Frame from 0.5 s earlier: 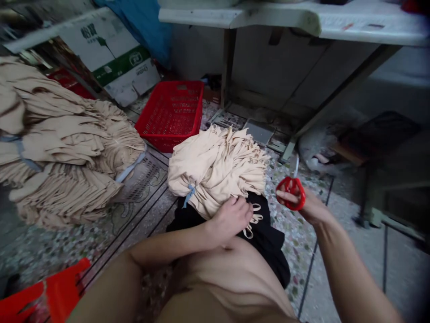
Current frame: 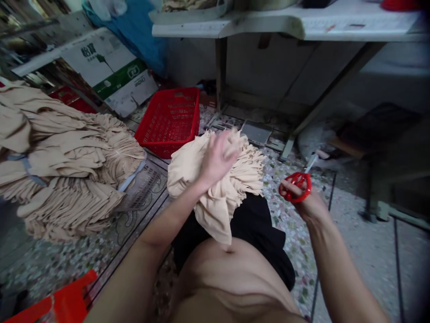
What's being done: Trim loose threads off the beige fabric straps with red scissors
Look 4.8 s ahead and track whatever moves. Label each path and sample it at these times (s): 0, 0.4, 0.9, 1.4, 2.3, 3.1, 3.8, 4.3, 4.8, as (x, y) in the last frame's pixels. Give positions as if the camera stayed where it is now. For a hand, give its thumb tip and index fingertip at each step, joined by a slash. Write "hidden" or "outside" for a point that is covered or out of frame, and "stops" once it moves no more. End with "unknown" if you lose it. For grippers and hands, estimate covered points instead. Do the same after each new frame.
red-handled scissors: (299, 183) (294, 185) (273, 176) (284, 180) (300, 193) (282, 229) (272, 232) stops
tied bundle of beige fabric straps: (215, 175) (221, 172) (215, 170) (220, 169) (224, 170) stops
left hand: (240, 152)/(232, 134) (213, 174)/(216, 164) (237, 212)/(245, 204) (241, 195)/(243, 192) (265, 197)/(260, 197) (255, 199)/(244, 201) (259, 207)/(250, 210) (257, 210)/(246, 213) (262, 217)/(251, 220)
right hand: (282, 181)/(285, 186) (276, 180)/(275, 186) (260, 170)/(256, 178) (266, 178)/(269, 183) (274, 191)/(280, 194) (271, 229)/(267, 233) (258, 231)/(270, 238) (258, 235)/(270, 240) (254, 235)/(272, 241)

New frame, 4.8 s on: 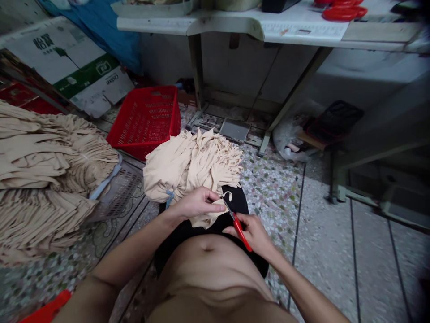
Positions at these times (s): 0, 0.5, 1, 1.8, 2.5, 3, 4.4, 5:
red-handled scissors: (238, 224) (245, 199) (237, 220) (234, 223) (241, 195) (242, 176) (266, 188) (251, 218)
left hand: (227, 210)/(220, 214) (187, 250)/(188, 248) (214, 213)/(211, 212) unknown
right hand: (225, 229)/(241, 232) (229, 203)/(237, 202) (225, 226)/(238, 223) (224, 226)/(239, 227) (226, 194)/(233, 198) (223, 178)/(231, 179) (244, 190)/(254, 192) (240, 216)/(243, 222)

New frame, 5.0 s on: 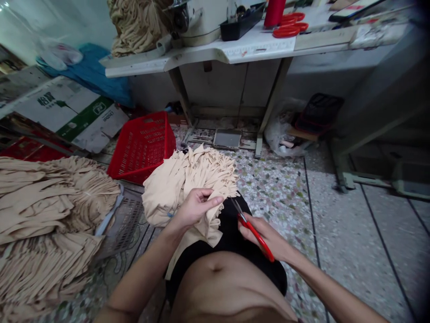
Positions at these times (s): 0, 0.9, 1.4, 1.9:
red-handled scissors: (251, 228) (253, 234) (253, 239) (253, 238)
left hand: (224, 201)/(222, 204) (231, 213)/(229, 216) (234, 213)/(233, 213) (235, 214)/(232, 217)
right hand: (239, 228)/(244, 233) (239, 238)/(258, 239) (239, 240)/(255, 243) (240, 242)/(256, 244)

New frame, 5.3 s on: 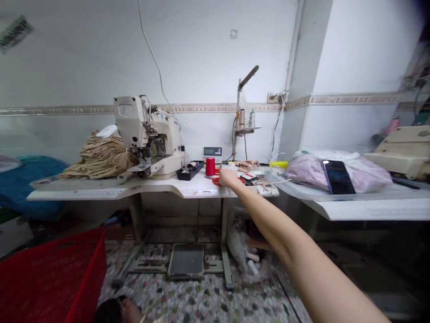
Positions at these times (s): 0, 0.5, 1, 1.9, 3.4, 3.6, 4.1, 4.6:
red-handled scissors: (216, 181) (215, 182) (208, 206) outside hidden hidden hidden hidden
tied bundle of beige fabric straps: (151, 320) (151, 320) outside outside outside outside outside outside
right hand: (219, 179)/(221, 175) (209, 176)/(212, 174) (203, 218)/(208, 218) unknown

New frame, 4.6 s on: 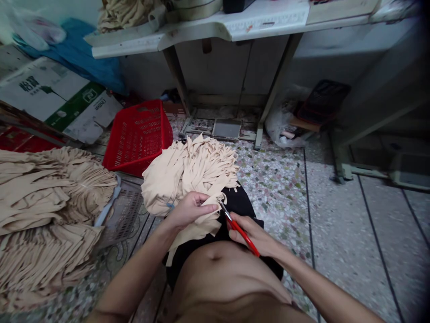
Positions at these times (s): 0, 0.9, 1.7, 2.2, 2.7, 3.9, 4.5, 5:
red-handled scissors: (238, 229) (239, 226) (249, 193) (245, 189) (247, 205) (247, 226) (250, 230) (254, 226)
left hand: (219, 208)/(218, 211) (226, 206)/(224, 211) (193, 264)/(189, 262) (216, 190)/(214, 188) (224, 195)/(219, 190) (228, 202)/(228, 204) (236, 212)/(231, 218) (234, 209)/(229, 212)
right hand: (227, 232)/(235, 234) (227, 228)/(236, 229) (233, 195)/(241, 194) (231, 187)/(237, 192) (235, 208)/(244, 211) (234, 229)/(247, 232) (236, 231)/(248, 233) (238, 227)/(253, 229)

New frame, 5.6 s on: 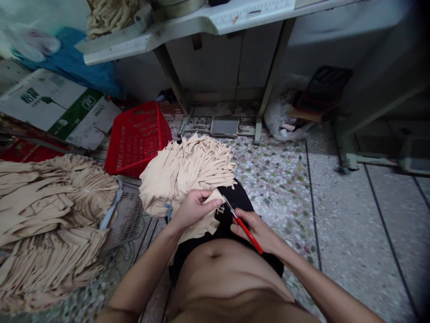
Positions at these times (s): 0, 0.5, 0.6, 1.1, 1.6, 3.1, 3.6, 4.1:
red-handled scissors: (243, 226) (240, 224) (240, 224) (243, 224) (241, 225) (213, 181) (218, 171) (224, 187)
tied bundle of beige fabric straps: (186, 177) (184, 177) (184, 177) (185, 176) (184, 177) (176, 181) (171, 183) (177, 180)
left hand: (223, 201)/(223, 204) (222, 202)/(214, 210) (222, 203)/(214, 211) (220, 203)/(218, 207) (223, 211)/(217, 218) (189, 199)/(189, 198) (191, 197)/(191, 193) (198, 199)/(195, 195)
right hand: (230, 226)/(241, 229) (227, 225)/(237, 227) (226, 226)/(239, 228) (229, 226)/(239, 229) (226, 228)/(242, 229) (192, 191)/(206, 185) (195, 176)/(210, 175) (202, 192)/(217, 191)

